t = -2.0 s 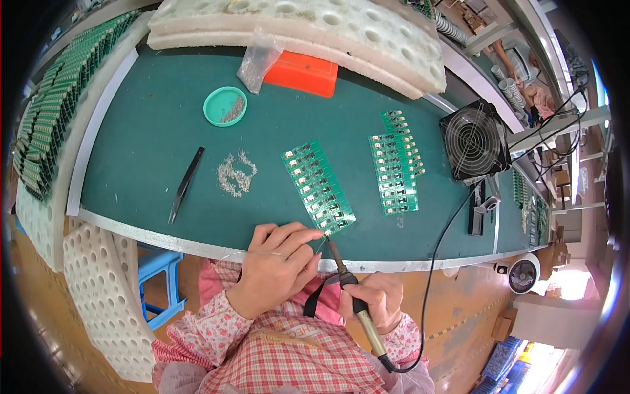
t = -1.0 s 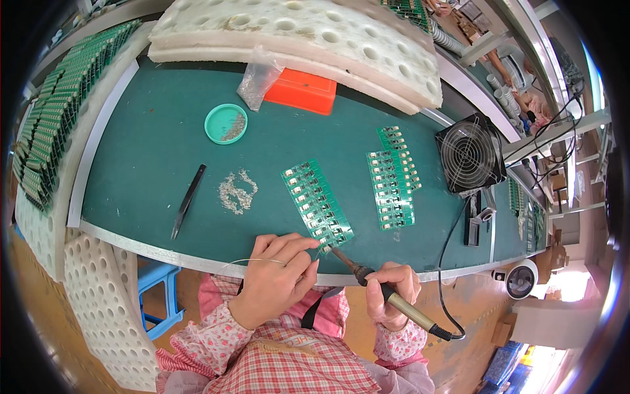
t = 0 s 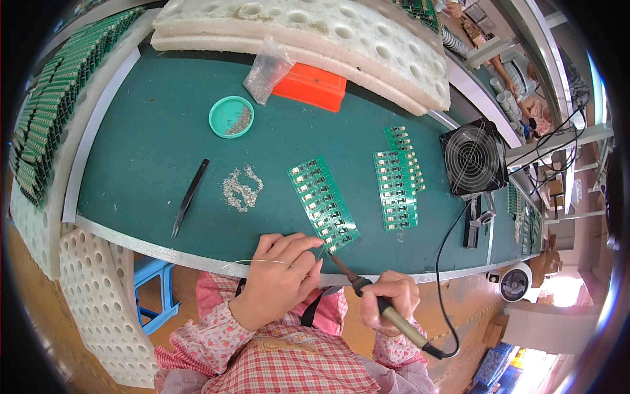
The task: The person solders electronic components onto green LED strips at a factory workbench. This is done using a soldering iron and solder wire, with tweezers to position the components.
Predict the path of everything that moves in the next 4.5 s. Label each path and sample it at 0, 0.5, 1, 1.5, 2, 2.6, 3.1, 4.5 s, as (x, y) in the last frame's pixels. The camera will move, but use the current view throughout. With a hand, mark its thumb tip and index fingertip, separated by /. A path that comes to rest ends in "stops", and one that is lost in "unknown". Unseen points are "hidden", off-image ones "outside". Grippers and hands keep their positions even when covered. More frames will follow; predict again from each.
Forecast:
soldering iron: (383, 304) (386, 288) (371, 292) (384, 298) (404, 294) (380, 282) (372, 287) (376, 277)
thin solder wire: (268, 261) (269, 251) (272, 252) (265, 250) (267, 252) (268, 249) (268, 251) (265, 239)
left hand: (316, 265)/(307, 269) (316, 254)/(306, 259) (318, 255)/(307, 260) (314, 250)/(303, 256) (316, 256)/(306, 260) (313, 252)/(307, 247) (315, 252)/(308, 247) (312, 240)/(304, 241)
right hand: (358, 288)/(370, 288) (362, 271)/(375, 272) (349, 273)/(361, 274) (359, 282)/(372, 280) (386, 279)/(393, 278) (352, 266)/(366, 265) (346, 268)/(359, 268) (349, 259)/(362, 257)

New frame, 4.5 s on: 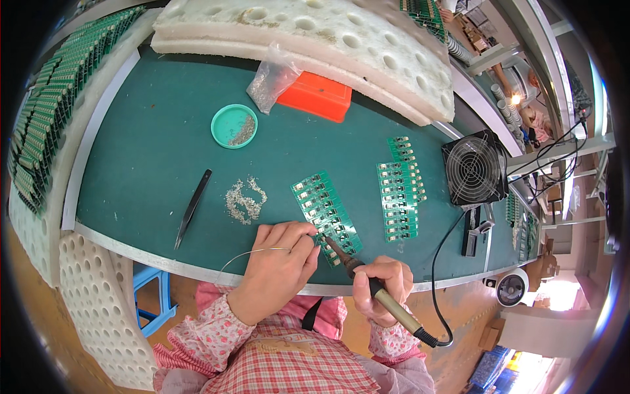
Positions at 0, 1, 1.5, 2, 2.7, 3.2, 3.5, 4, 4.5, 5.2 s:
soldering iron: (377, 290) (395, 279) (390, 272) (411, 285) (481, 262) (349, 300) (374, 291) (386, 290) (375, 285) (352, 296)
thin solder wire: (268, 249) (268, 249) (268, 248) (269, 247) (264, 260) (279, 318) (254, 295) (249, 244) (255, 245) (255, 246)
left hand: (314, 251)/(306, 252) (314, 254)/(309, 249) (312, 250)/(307, 249) (316, 252)/(307, 255) (299, 262)/(288, 263) (323, 314)/(322, 310) (301, 295)/(295, 297) (297, 249)/(288, 256) (307, 253)/(293, 260) (305, 253)/(292, 259)
right hand: (351, 271)/(364, 270) (373, 264)/(381, 265) (368, 256)/(375, 258) (395, 267)/(401, 269) (484, 248)/(486, 241) (337, 311)/(335, 299) (349, 293)/(362, 283) (362, 276)/(369, 273) (350, 271)/(360, 268) (335, 278)/(340, 275)

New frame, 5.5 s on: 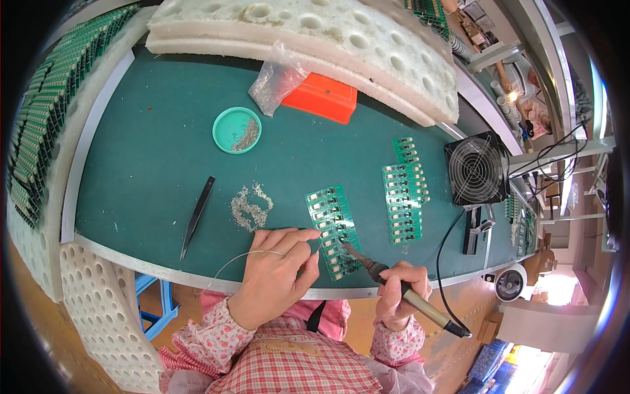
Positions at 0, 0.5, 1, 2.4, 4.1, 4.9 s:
soldering iron: (404, 289) (392, 285) (376, 286) (375, 276) (386, 285) (373, 292)
left hand: (313, 257)/(299, 265) (313, 252)/(304, 255) (315, 251)/(305, 255) (314, 243)/(303, 248) (307, 247)/(300, 241) (307, 244)/(301, 238)
right hand: (380, 277)/(387, 276) (369, 269)/(378, 268) (352, 271)/(361, 269) (354, 262)/(361, 259) (357, 269)/(367, 265) (346, 275)/(354, 272)

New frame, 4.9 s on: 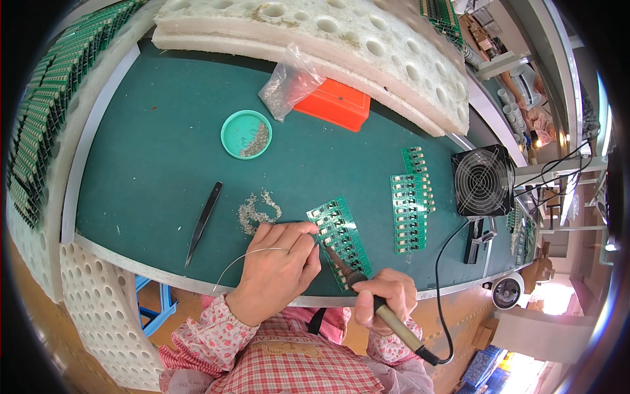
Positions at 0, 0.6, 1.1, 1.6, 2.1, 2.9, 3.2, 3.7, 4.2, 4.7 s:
soldering iron: (377, 302) (370, 297) (362, 300) (383, 292) (376, 292) (382, 294) (387, 289) (368, 298) (370, 305) (396, 297)
left hand: (313, 252)/(307, 246) (310, 251)/(303, 253) (310, 252)/(306, 245) (312, 255)/(304, 256) (314, 255)/(306, 255) (314, 254)/(309, 247) (314, 254)/(309, 248) (315, 253)/(310, 248) (309, 253)/(304, 252) (307, 248)/(297, 256)
right hand: (351, 285)/(360, 282) (350, 280)/(356, 278) (348, 285)/(349, 286) (362, 280)/(367, 276) (355, 279)/(360, 275) (358, 280)/(362, 278) (365, 276)/(370, 273) (347, 279)/(353, 278) (346, 287)/(354, 287) (374, 280)/(380, 280)

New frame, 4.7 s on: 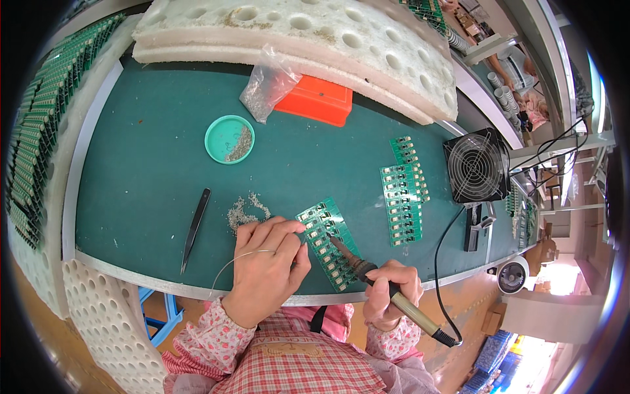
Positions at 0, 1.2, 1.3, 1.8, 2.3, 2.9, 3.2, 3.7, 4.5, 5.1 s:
soldering iron: (393, 291) (347, 295) (343, 298) (373, 292) (372, 275) (350, 286) (345, 286) (383, 291) (374, 260) (359, 292)
left hand: (300, 247)/(290, 256) (301, 248)/(298, 245) (300, 249)/(297, 246) (301, 250)/(295, 249) (299, 242)/(297, 232) (299, 242)/(297, 231) (295, 241)/(294, 231) (296, 250)/(291, 253) (294, 242)/(287, 251) (300, 242)/(296, 244)
right hand: (368, 274)/(375, 275) (330, 276)/(334, 274) (328, 279)/(331, 276) (346, 276)/(353, 275) (346, 257)/(354, 257) (329, 265)/(333, 263) (328, 264)/(330, 264) (360, 274)/(367, 268) (346, 266)/(366, 248) (336, 277)/(345, 272)

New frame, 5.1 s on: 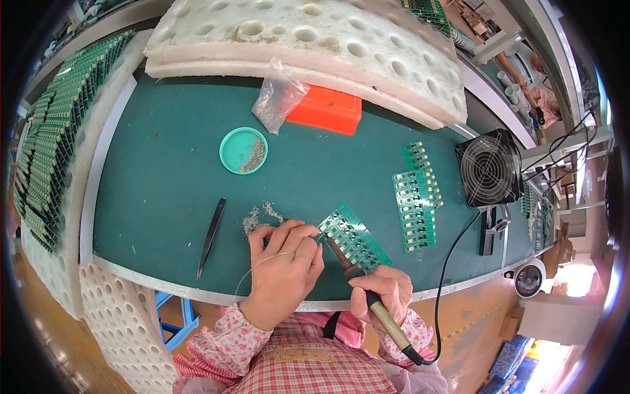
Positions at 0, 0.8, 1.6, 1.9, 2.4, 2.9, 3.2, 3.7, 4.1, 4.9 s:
soldering iron: (372, 298) (356, 303) (486, 298) (509, 254) (491, 289) (410, 302) (401, 302) (381, 311) (373, 308) (382, 319)
thin solder wire: (274, 256) (276, 258) (259, 252) (268, 249) (271, 265) (273, 268) (274, 269) (282, 267) stops
left hand: (315, 249)/(310, 251) (316, 250)/(314, 246) (297, 245)/(296, 249) (309, 240)/(305, 245) (312, 258)/(308, 265) (314, 262)/(310, 270) (318, 264)/(314, 268) (323, 260)/(320, 261) stops
right hand: (349, 283)/(358, 279) (340, 282)/(344, 281) (489, 281)/(487, 280) (510, 241)/(513, 236) (491, 276)/(489, 272) (393, 289)/(402, 285) (380, 287)/(388, 283) (359, 294)/(369, 290) (354, 288)/(363, 287) (360, 298)/(370, 297)

